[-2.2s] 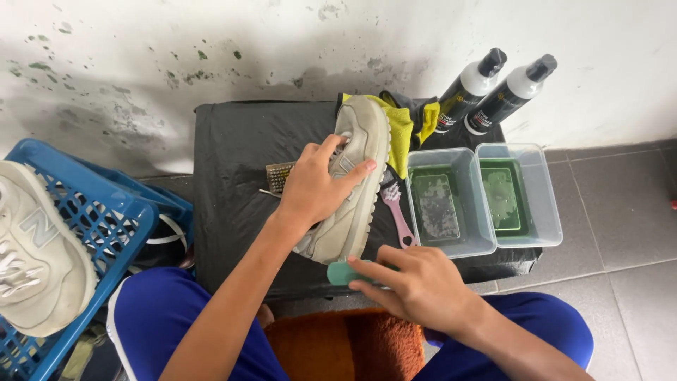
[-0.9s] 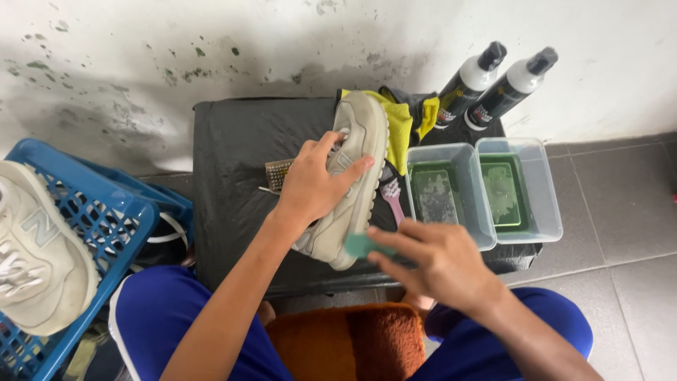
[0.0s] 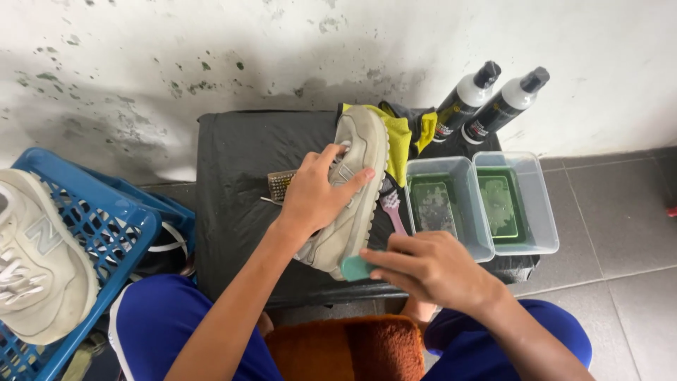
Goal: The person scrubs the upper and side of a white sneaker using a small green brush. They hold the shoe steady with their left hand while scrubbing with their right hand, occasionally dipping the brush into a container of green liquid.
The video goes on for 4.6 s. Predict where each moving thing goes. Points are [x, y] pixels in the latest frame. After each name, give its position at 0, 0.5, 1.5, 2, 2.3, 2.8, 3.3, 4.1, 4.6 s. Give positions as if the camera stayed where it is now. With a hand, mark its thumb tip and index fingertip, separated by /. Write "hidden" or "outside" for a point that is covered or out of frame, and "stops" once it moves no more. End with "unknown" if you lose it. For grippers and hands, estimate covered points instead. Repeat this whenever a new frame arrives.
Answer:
small green brush: [379, 270] [382, 261] [373, 271] [374, 270] [370, 276] [377, 266] [369, 281] [369, 276] [383, 258]
right hand: [379, 273]/[366, 249] [380, 269]/[369, 245] [375, 274]/[365, 250] [374, 274]/[363, 249] [370, 278]/[360, 256] [374, 278]/[365, 254] [366, 288]/[358, 266] [367, 286]/[360, 263] [372, 276]/[367, 253]

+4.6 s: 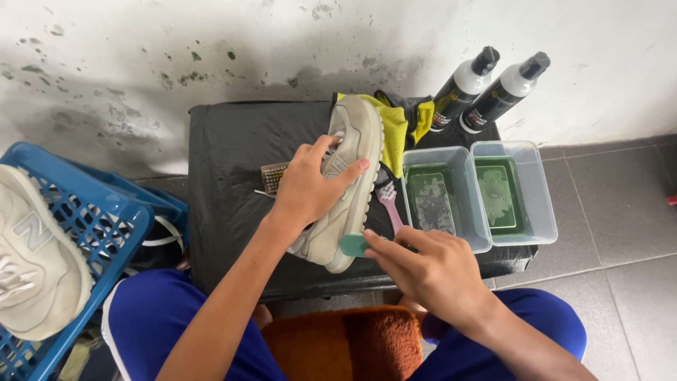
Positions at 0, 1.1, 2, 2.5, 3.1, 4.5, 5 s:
off-white sneaker: [342, 183] [342, 186] [338, 198] stops
small green brush: [377, 250] [372, 255] [366, 243] [383, 216] [386, 211] [410, 155] [413, 145]
left hand: [365, 166]/[337, 140] [366, 170]/[335, 143] [365, 185]/[343, 150] [364, 177]/[346, 151] [362, 175]/[347, 152] stops
right hand: [366, 267]/[361, 245] [363, 262]/[360, 240] [361, 247]/[357, 222] [373, 231]/[372, 203] [375, 222]/[377, 194] [393, 166]/[404, 139] [397, 152]/[408, 131]

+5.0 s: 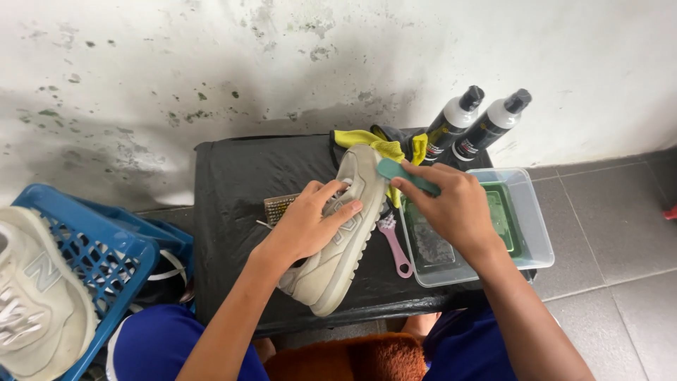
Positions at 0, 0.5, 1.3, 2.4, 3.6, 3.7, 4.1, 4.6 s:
small green brush: [408, 178] [405, 176] [405, 171] [406, 177] [401, 163] [408, 174] [406, 177] [406, 198]
left hand: [358, 207]/[343, 187] [359, 206]/[345, 187] [365, 211]/[350, 188] [366, 211]/[348, 185] [370, 215]/[364, 173] stops
right hand: [394, 185]/[403, 164] [396, 179]/[402, 159] [394, 173]/[405, 158] [397, 185]/[400, 171] [395, 164]/[398, 151] [400, 173]/[404, 161] [399, 181]/[400, 168] [398, 208]/[400, 189]

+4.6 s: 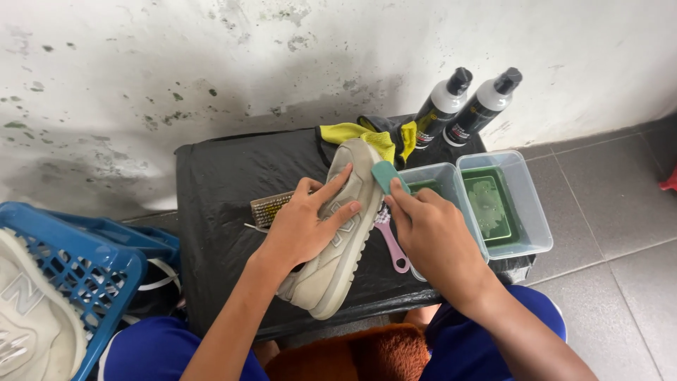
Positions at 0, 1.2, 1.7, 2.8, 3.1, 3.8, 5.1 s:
small green brush: [397, 190] [395, 181] [396, 189] [394, 169] [396, 174] [386, 207] [397, 214]
right hand: [388, 202]/[390, 181] [387, 196]/[390, 176] [386, 205]/[391, 182] [383, 183]/[386, 165] [384, 186]/[386, 168] [377, 218]/[381, 196] [388, 222]/[389, 208]

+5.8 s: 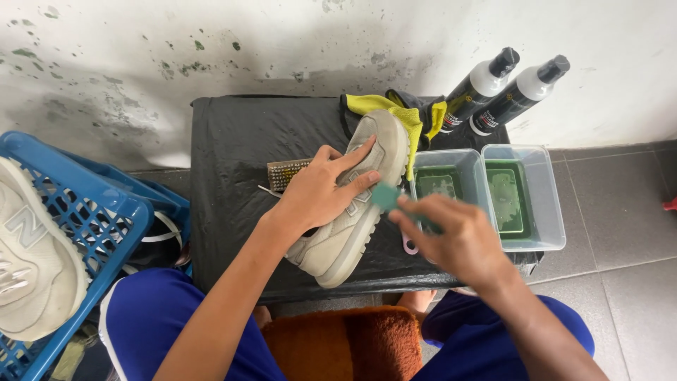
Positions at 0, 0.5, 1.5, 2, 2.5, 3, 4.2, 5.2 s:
small green brush: [408, 211] [383, 247] [468, 184] [459, 174] [439, 145] [435, 143] [427, 155] [427, 154]
right hand: [398, 219]/[401, 206] [382, 257]/[382, 241] [457, 178]/[466, 170] [449, 179]/[455, 166] [425, 151]/[426, 138] [421, 150]/[423, 136] [416, 157]/[421, 144] [419, 162]/[425, 147]

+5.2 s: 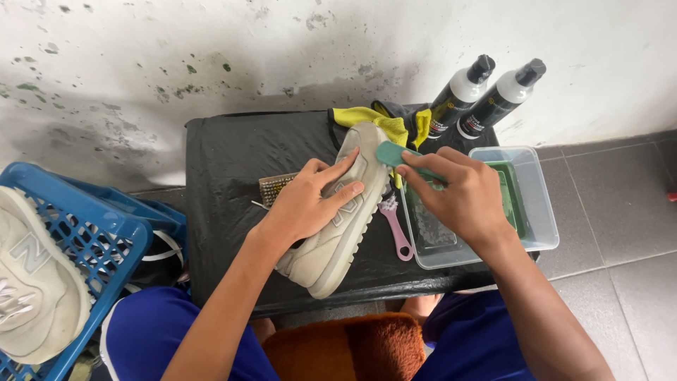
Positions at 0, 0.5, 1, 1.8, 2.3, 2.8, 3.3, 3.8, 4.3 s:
small green brush: [411, 163] [411, 180] [408, 178] [406, 191] [396, 213] [407, 196] [384, 228] [396, 211] [381, 234]
right hand: [404, 171]/[409, 156] [397, 190]/[399, 175] [400, 181]/[405, 169] [396, 206]/[395, 193] [393, 211]/[393, 200] [397, 208]/[401, 197] [384, 230]/[381, 217] [386, 228]/[385, 216] [380, 235]/[379, 224]

